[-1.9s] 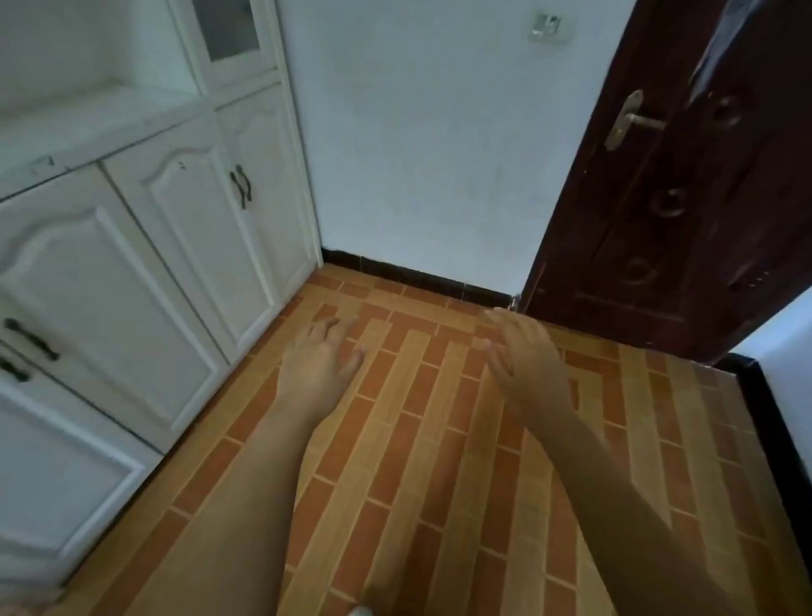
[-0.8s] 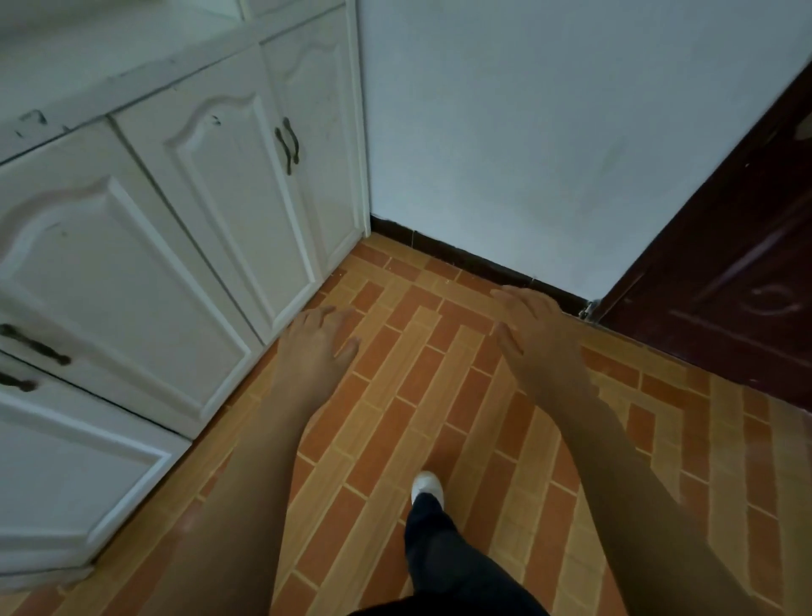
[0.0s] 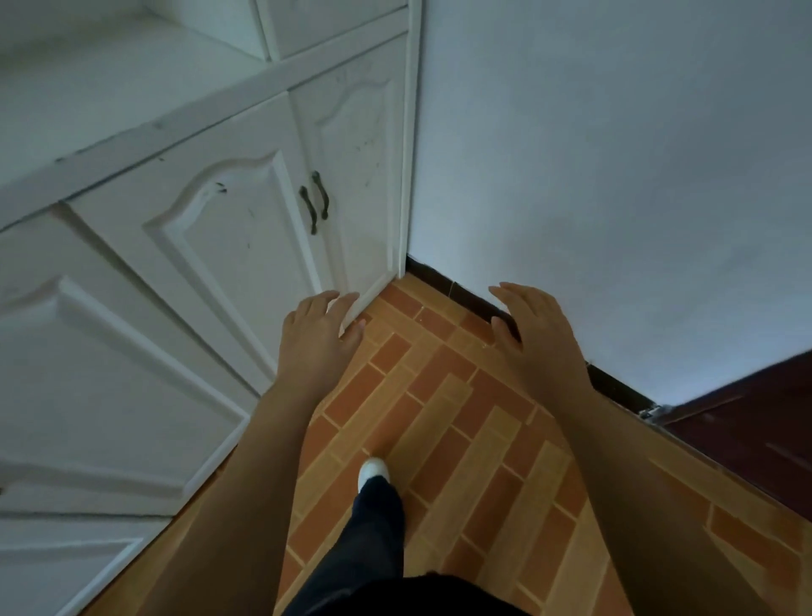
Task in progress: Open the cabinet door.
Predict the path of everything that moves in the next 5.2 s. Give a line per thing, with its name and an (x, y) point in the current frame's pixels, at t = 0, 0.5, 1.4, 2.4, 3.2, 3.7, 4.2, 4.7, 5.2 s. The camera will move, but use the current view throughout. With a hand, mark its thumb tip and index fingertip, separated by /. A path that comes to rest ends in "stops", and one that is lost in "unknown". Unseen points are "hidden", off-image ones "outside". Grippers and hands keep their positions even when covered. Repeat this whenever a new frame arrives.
white cabinet door with glass panel: (332, 20) (332, 20) (332, 20) (332, 20) (332, 20) outside outside outside outside
left hand: (360, 320)/(353, 293) (325, 208)/(316, 186) (303, 155)/(275, 139) (255, 43)/(223, 10) (278, 63)/(226, 3) (278, 65)/(226, 1) (277, 64)/(225, 1) (277, 66)/(225, 1) (277, 62)/(253, 32)
right hand: (498, 321)/(495, 295) (420, 189)/(426, 179) (361, 99)/(345, 86) outside outside outside outside outside outside

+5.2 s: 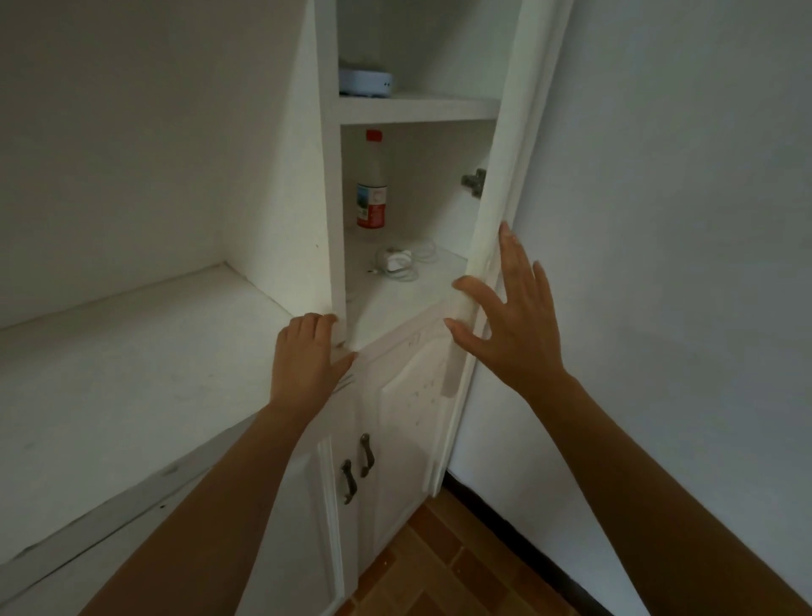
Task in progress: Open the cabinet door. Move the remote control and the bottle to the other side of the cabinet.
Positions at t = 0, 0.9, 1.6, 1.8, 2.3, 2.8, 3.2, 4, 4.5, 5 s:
white cabinet door with glass panel: (510, 159) (617, 163) (657, 150) (659, 146) (601, 178) stops
white remote control: hidden (335, 280) (335, 280) (335, 280) (335, 280) (335, 280) (335, 280) (332, 270) (330, 257) (331, 259)
left hand: (351, 355)/(330, 324) (564, 331)/(565, 259) (615, 297)/(635, 237) (622, 292)/(644, 235) (568, 271)/(573, 240) (421, 299)/(413, 277) (390, 308)/(381, 286) (342, 277)/(321, 259) (341, 269)/(316, 247) (342, 271)/(317, 249)
right hand: (446, 314)/(457, 285) (598, 333)/(623, 300) (724, 321)/(736, 267) (713, 308)/(739, 259) (647, 277)/(654, 245) (513, 284)/(503, 263) (480, 287)/(469, 268) (446, 257)/(440, 242) (403, 210)/(401, 202) (369, 207)/(379, 197)

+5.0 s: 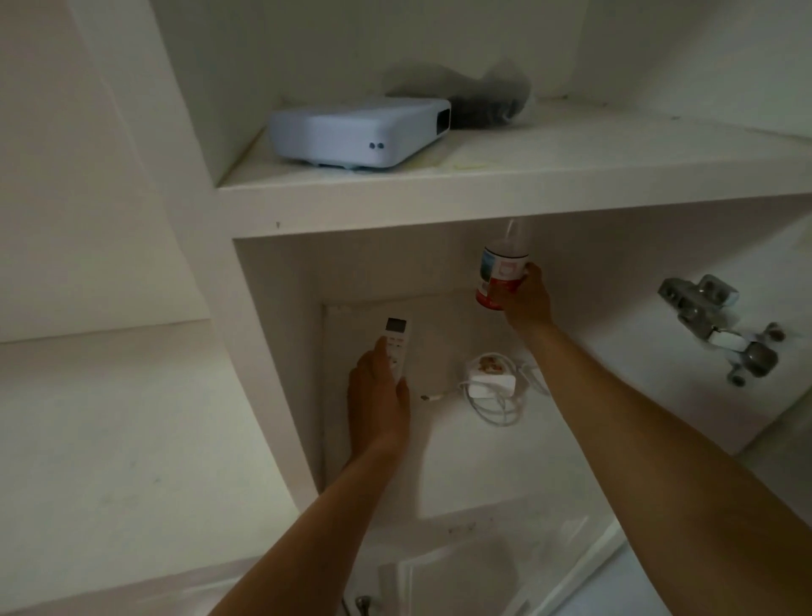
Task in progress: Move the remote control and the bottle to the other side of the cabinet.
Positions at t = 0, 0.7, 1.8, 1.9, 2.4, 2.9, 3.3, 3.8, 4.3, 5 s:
white remote control: (393, 351) (394, 352) (394, 380) (393, 390) (380, 481) outside outside hidden outside outside
clear plastic bottle with red cap and label: (504, 264) (505, 268) (625, 331) (626, 354) (621, 463) outside outside outside outside outside
left hand: (398, 375)/(377, 334) (400, 374)/(376, 335) (401, 413)/(372, 369) (400, 426)/(367, 377) (400, 528)/(350, 468) outside outside unknown
right hand: (486, 283)/(514, 267) (482, 282)/(516, 276) (581, 372)/(632, 347) (580, 393)/(632, 366) (563, 509)/(623, 461) outside/(514, 586) outside outside outside outside

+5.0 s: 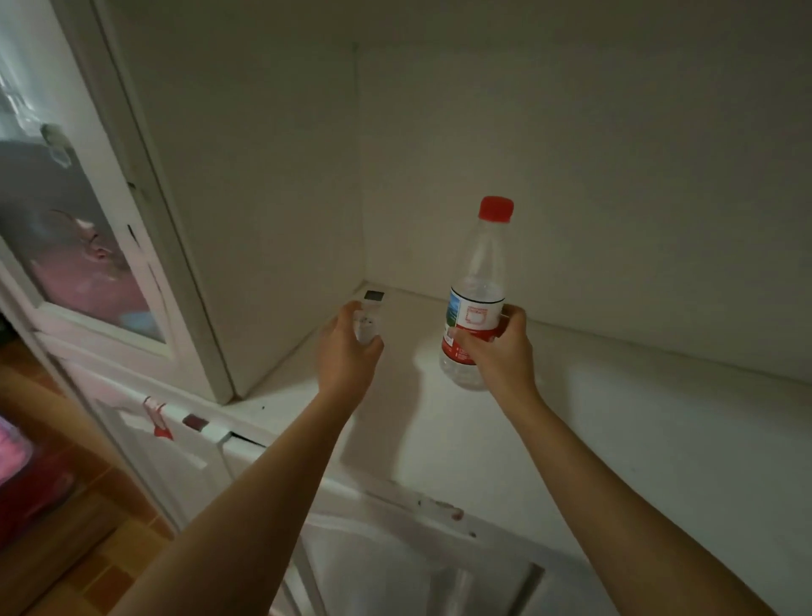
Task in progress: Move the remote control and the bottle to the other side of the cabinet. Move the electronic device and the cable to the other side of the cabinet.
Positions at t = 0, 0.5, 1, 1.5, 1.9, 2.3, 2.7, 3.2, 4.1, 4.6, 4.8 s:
white remote control: (369, 318) (363, 303) (370, 297) (374, 293) (366, 291) (366, 291) hidden hidden hidden hidden hidden
clear plastic bottle with red cap and label: (477, 297) (434, 271) (428, 260) (431, 254) (424, 261) stops
left hand: (377, 338)/(362, 304) (367, 318)/(358, 292) (374, 311)/(365, 290) (383, 305)/(368, 281) (381, 308)/(373, 286) (463, 333)/(468, 320) (706, 508)/(719, 478) outside outside outside outside
right hand: (448, 331)/(488, 307) (401, 297)/(433, 284) (394, 282)/(429, 270) (398, 284)/(432, 264) (425, 291)/(456, 276) (523, 333)/(538, 307) outside unknown

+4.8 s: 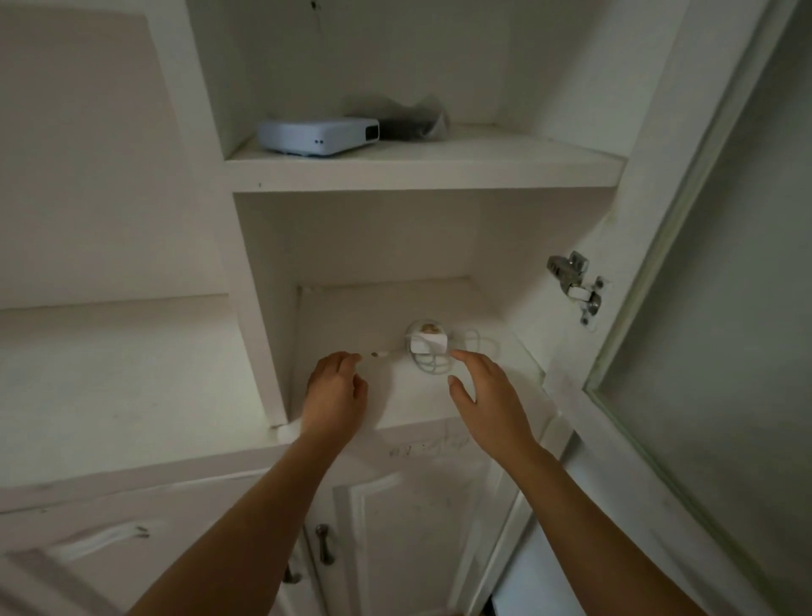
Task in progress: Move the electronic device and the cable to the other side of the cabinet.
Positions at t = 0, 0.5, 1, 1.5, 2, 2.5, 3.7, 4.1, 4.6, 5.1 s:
light blue power bank: (318, 136) (318, 136) (318, 136) (325, 122) (312, 109) (310, 112) (310, 110) (322, 112) (191, 209) outside
black cable in clear plastic bag: (409, 124) (409, 124) (409, 124) (409, 124) (389, 122) (392, 129) (437, 137) (460, 149) (416, 174) outside
left hand: (353, 380)/(354, 358) (348, 294)/(347, 269) (346, 124)/(309, 68) (354, 135)/(301, 101) (342, 131)/(289, 91) (342, 129)/(287, 85) (342, 134)/(277, 61) (350, 155)/(284, 80) (250, 250)/(113, 176) outside
right hand: (451, 374)/(449, 346) (452, 320)/(449, 290) (454, 157)/(450, 123) (435, 115)/(433, 95) (397, 124)/(398, 136) (407, 122)/(403, 130) (459, 164)/(464, 108) (483, 195)/(480, 134) (456, 226)/(458, 158) (113, 348)/(49, 277)

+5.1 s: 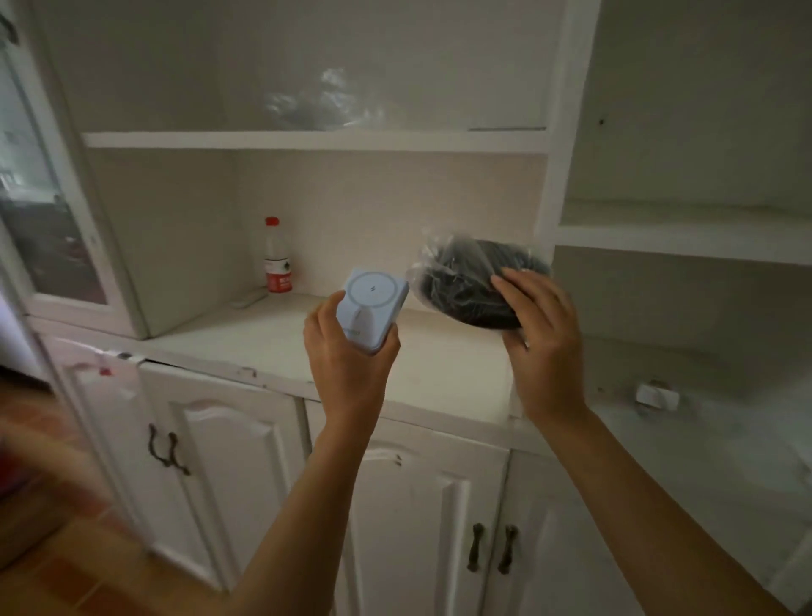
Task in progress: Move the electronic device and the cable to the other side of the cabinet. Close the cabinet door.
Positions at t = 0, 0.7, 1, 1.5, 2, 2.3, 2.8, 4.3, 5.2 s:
light blue power bank: (370, 307) (173, 382) (184, 348) (210, 308) (194, 303) (188, 303) (193, 302) (180, 302) hidden
black cable in clear plastic bag: (476, 282) (305, 346) (298, 324) (281, 306) (251, 306) (248, 310) (239, 310) (236, 298) hidden
left hand: (395, 329)/(342, 292) (211, 399)/(158, 372) (214, 365)/(168, 341) (230, 323)/(199, 308) (212, 318)/(190, 300) (209, 318)/(192, 303) (216, 322)/(196, 305) (241, 294)/(242, 277) (456, 410)/(472, 393)
right hand: (509, 313)/(504, 273) (329, 372)/(323, 338) (318, 347)/(314, 320) (301, 320)/(292, 298) (268, 319)/(261, 298) (262, 330)/(256, 309) (242, 327)/(250, 308) (270, 301)/(279, 289) (477, 453)/(516, 427)

